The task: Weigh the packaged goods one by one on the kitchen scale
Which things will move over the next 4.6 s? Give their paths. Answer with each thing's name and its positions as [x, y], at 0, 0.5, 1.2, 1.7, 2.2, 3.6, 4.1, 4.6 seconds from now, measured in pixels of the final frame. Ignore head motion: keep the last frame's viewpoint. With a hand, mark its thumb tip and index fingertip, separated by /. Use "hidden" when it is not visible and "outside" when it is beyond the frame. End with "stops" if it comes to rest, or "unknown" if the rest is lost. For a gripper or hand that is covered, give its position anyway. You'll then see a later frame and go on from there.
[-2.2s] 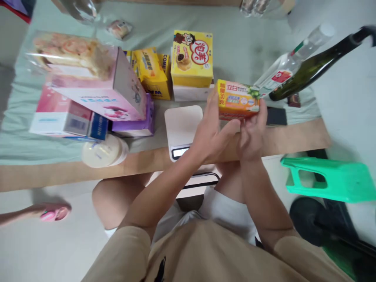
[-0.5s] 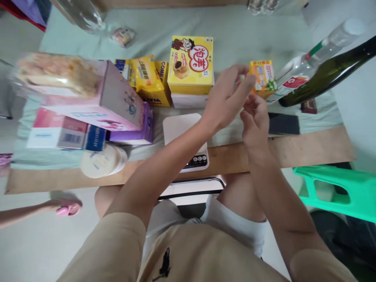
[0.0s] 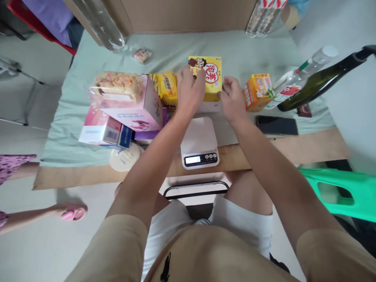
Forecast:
yellow cream puff box: [206, 78] [202, 99] [197, 135] [197, 133] [197, 133] [281, 138] [326, 131] [322, 136]

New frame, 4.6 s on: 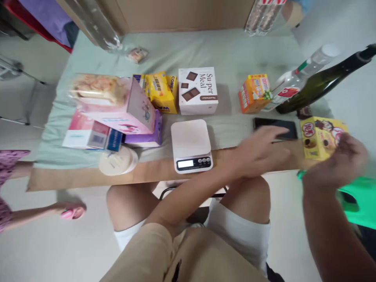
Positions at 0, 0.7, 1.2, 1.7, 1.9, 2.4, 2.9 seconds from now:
white Super Meal box: [198, 89] [198, 90] [199, 90] [212, 74] [194, 112] [190, 136] [190, 133]
left hand: [295, 151]/[292, 130] [190, 105]/[184, 107] [192, 94]/[191, 100] [205, 92]/[202, 89] [183, 152]/[180, 124] [178, 182]/[172, 145] [167, 180]/[161, 153]

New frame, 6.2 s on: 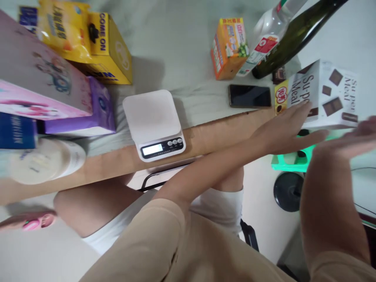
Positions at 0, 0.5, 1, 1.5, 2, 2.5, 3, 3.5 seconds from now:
small yellow packet: [63, 27] [63, 27] [63, 27] [76, 47] [135, 70] [146, 128] [135, 121] [141, 121]
left hand: [323, 132]/[314, 116] [138, 141]/[154, 147] [67, 148]/[111, 151] [59, 145]/[104, 153] [92, 133]/[121, 136] [135, 126]/[132, 122] [132, 136]/[134, 120] [142, 141]/[140, 117]

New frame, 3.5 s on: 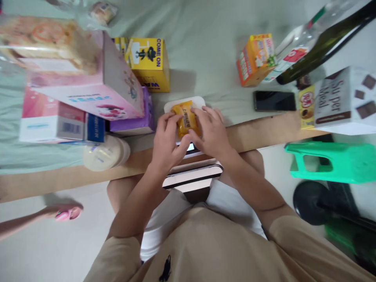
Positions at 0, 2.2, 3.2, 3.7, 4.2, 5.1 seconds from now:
yellow COME ON water box: [147, 63] [147, 63] [192, 57] [200, 45] [191, 107] [191, 106]
left hand: [189, 136]/[184, 116] [173, 133]/[179, 126] [174, 55]/[168, 59] [143, 38]/[176, 42] unknown
right hand: [188, 131]/[190, 111] [209, 81]/[213, 32] [206, 76]/[207, 34] [220, 72]/[216, 33] [210, 135]/[208, 104] [237, 129]/[237, 140]

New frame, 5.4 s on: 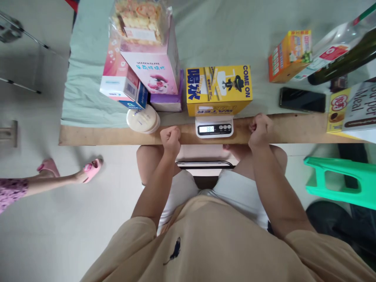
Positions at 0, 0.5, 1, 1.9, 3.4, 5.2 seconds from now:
yellow COME ON water box: [219, 89] [219, 89] [219, 89] [219, 89] [283, 93] [276, 91]
clear-wrapped pastry: [140, 22] [140, 22] [140, 22] [140, 22] [140, 22] [148, 27]
left hand: [180, 132]/[171, 141] [180, 131]/[172, 140] [180, 131]/[171, 141] [170, 110]/[178, 111] unknown

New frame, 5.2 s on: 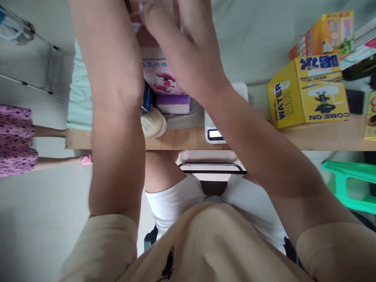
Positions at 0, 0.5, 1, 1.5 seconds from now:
clear-wrapped pastry: [154, 12] [238, 94] [228, 101] [228, 101]
right hand: outside [243, 106]/[244, 85] [263, 127]/[253, 124] [256, 127]/[249, 134]

